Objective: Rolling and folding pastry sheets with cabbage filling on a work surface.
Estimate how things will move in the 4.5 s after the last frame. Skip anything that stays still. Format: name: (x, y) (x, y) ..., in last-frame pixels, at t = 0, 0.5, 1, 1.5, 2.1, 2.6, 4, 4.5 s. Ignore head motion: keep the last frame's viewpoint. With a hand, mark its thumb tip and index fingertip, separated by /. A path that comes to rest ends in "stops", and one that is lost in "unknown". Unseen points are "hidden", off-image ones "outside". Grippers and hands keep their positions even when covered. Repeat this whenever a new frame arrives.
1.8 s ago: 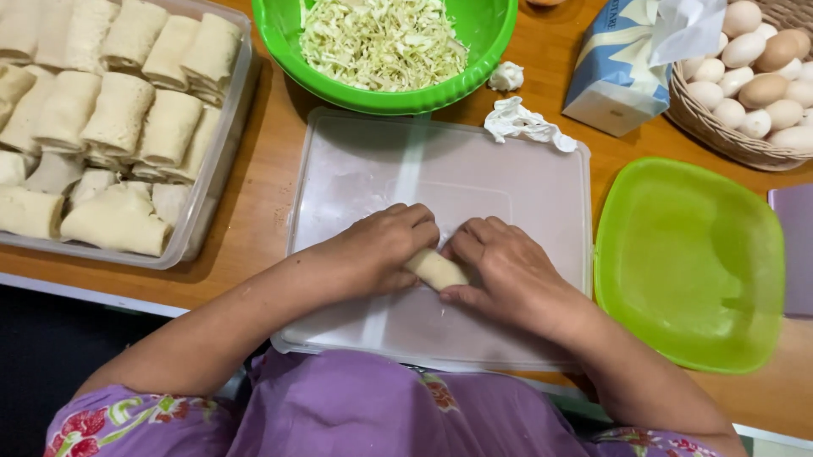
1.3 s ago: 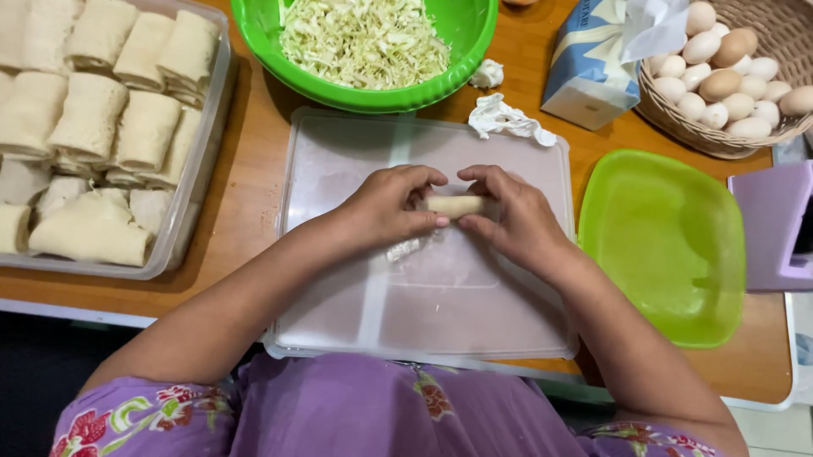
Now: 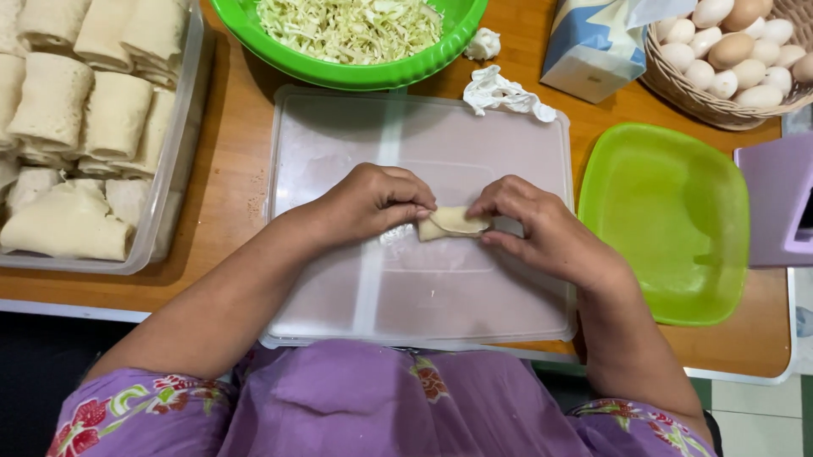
pale rolled pastry sheet: (452, 223) (450, 224) (452, 223) (446, 228) (441, 251) (441, 240) stops
left hand: (424, 218)/(433, 208) (432, 203)/(432, 199) (432, 230)/(444, 205) (434, 222)/(438, 214) (433, 212)/(437, 217) (426, 194)/(431, 191) (425, 292)/(421, 274) (431, 287)/(427, 276)
right hand: (481, 242)/(472, 216) (480, 222)/(478, 213) (483, 231)/(477, 216) (484, 222)/(479, 215) (476, 224)/(467, 222) (478, 200)/(472, 191) (445, 250)/(443, 235) (454, 248)/(455, 235)

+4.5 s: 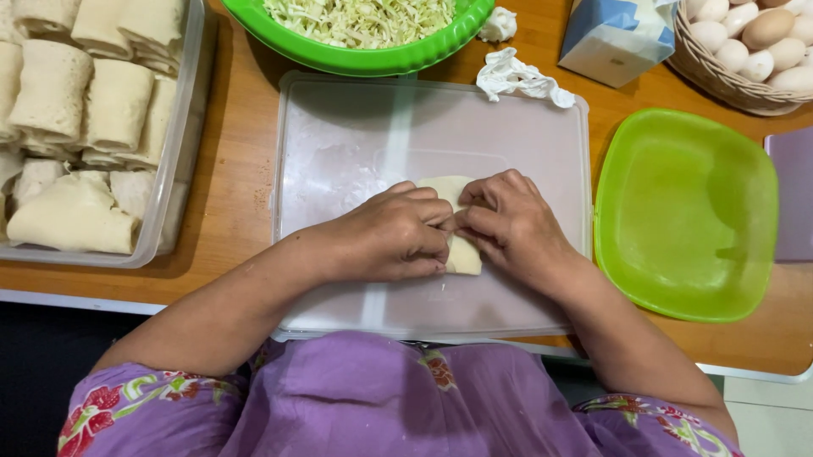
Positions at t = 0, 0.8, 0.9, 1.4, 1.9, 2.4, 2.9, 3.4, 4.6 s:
left hand: (436, 274)/(432, 262) (434, 233)/(434, 226) (429, 209)/(427, 200) (422, 209)/(431, 190) (417, 203)/(435, 189) (412, 187)/(421, 177) (427, 183)/(426, 175) (427, 181)/(433, 168) (425, 262)/(428, 252)
right hand: (461, 234)/(462, 220) (482, 233)/(463, 224) (480, 227)/(459, 218) (468, 219)/(456, 210) (463, 230)/(451, 220) (464, 244)/(447, 236) (485, 192)/(474, 181) (462, 222)/(440, 208) (473, 243)/(454, 240)

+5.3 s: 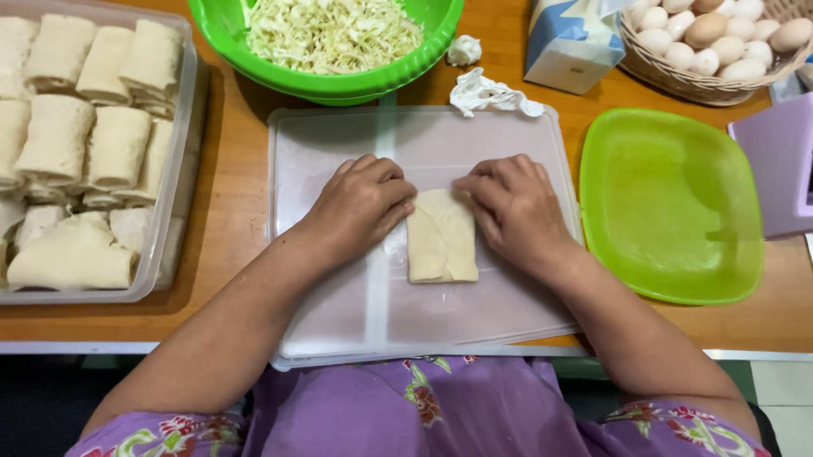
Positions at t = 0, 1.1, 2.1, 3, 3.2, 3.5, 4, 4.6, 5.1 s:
pale rolled pastry sheet: (442, 237) (443, 239) (442, 251) (440, 243) (440, 244) (441, 239) (439, 222) (437, 210) (438, 211)
left hand: (410, 211)/(410, 197) (430, 281)/(430, 267) (414, 223)/(414, 213) (420, 269)/(423, 259) (423, 278)/(425, 260) (422, 309)/(429, 265) (424, 267)/(430, 241) (420, 235)/(433, 208) (420, 229)/(428, 210)
right hand: (470, 202)/(460, 187) (475, 253)/(449, 247) (462, 224)/(465, 213) (457, 269)/(452, 256) (459, 300)/(455, 260) (462, 296)/(441, 259) (456, 259)/(453, 227) (457, 230)/(464, 212) (455, 233)/(454, 220)

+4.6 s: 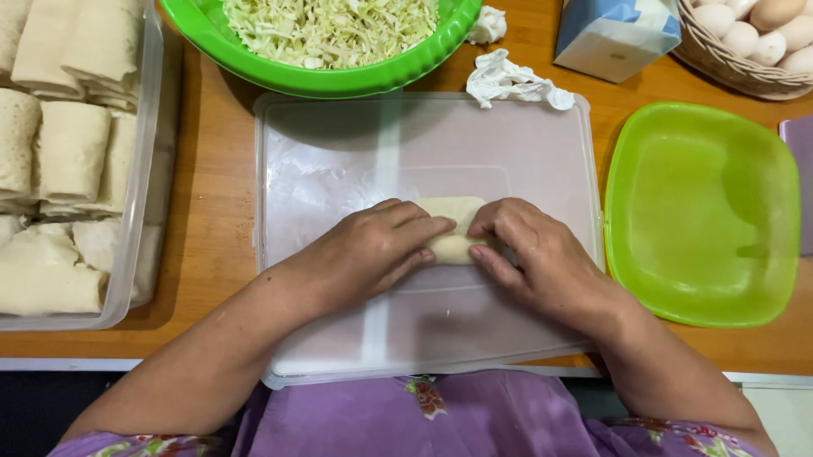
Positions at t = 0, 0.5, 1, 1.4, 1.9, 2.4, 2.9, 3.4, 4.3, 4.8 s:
pale rolled pastry sheet: (452, 232) (454, 238) (456, 236) (454, 220) (455, 185) (454, 200) (442, 241) (439, 232) (435, 218) (430, 179)
left hand: (432, 262)/(448, 231) (432, 256)/(442, 236) (427, 283)/(443, 251) (436, 246)/(444, 219) (437, 189)/(439, 173) (439, 201)/(435, 189) (420, 271)/(427, 248) (427, 247)/(423, 231) (423, 247)/(430, 211) (412, 179)/(416, 161)
right hand: (473, 253)/(483, 235) (473, 264)/(472, 251) (467, 283)/(462, 247) (472, 242)/(465, 217) (479, 194)/(468, 167) (481, 211)/(476, 196) (461, 275)/(460, 258) (465, 251)/(461, 233) (456, 240)/(446, 206) (449, 169)/(447, 150)

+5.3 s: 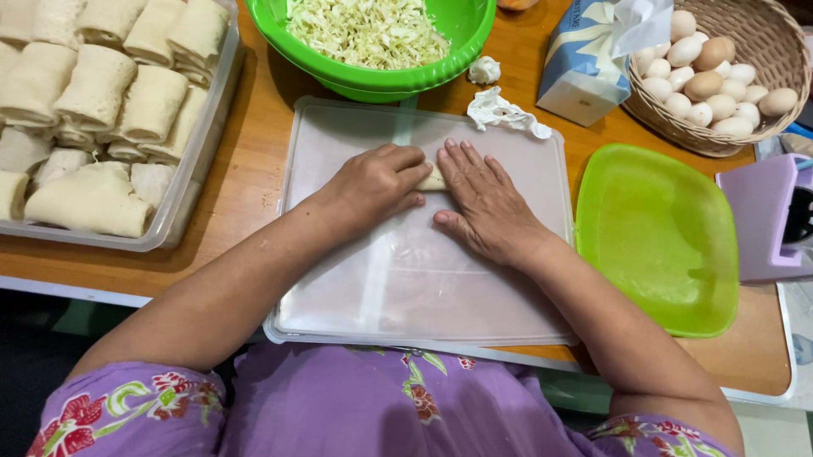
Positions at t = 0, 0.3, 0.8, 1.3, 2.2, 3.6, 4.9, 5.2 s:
pale rolled pastry sheet: (434, 178) (431, 180) (432, 174) (427, 172) (434, 168) (436, 158) (413, 149) (413, 149)
larger crumpled white tissue: (506, 113) (506, 113) (506, 113) (506, 113) (506, 113) (495, 106) (543, 75) (541, 87)
left hand: (420, 202)/(427, 172) (417, 196)/(421, 177) (420, 192)/(427, 164) (419, 196)/(426, 153) (421, 187)/(422, 152) (442, 164)/(445, 134) (539, 50)/(527, 62) (553, 46)/(552, 52)
right hand: (436, 217)/(444, 153) (430, 222)/(434, 161) (439, 216)/(442, 156) (434, 214)/(433, 156) (453, 188)/(456, 161) (496, 121)/(495, 87) (533, 86)/(548, 95) (544, 80)/(547, 88)

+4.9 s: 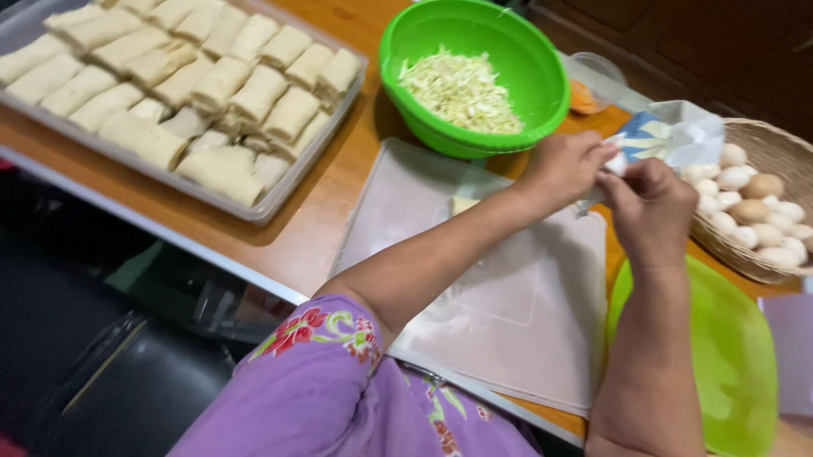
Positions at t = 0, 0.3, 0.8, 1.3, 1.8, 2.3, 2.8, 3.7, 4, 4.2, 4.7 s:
larger crumpled white tissue: (615, 168) (611, 177) (650, 167) (714, 163) (700, 169) (697, 170) (656, 177) (622, 174) (648, 164) (647, 160) (640, 148)
pale rolled pastry sheet: (142, 140) (142, 140) (142, 140) (142, 140) (167, 144) (202, 134) (495, 284) (488, 284) stops
left hand: (615, 147)/(602, 155) (628, 145)/(626, 151) (645, 186)/(630, 160) (166, 97)/(147, 87) (155, 134)/(134, 112) (199, 146)/(177, 110) (490, 291)/(487, 266) (614, 163)/(624, 161) (611, 156)/(594, 163) (595, 125)/(594, 137) (625, 141)/(654, 141)
right hand: (605, 175)/(618, 185) (616, 171)/(618, 179) (659, 177)/(669, 175) (708, 168)/(698, 155) (695, 179)/(707, 150) (691, 176)/(702, 153) (643, 169)/(644, 162) (629, 165)/(625, 158) (660, 150)/(651, 165) (663, 151)/(656, 159) (645, 147)/(646, 153)

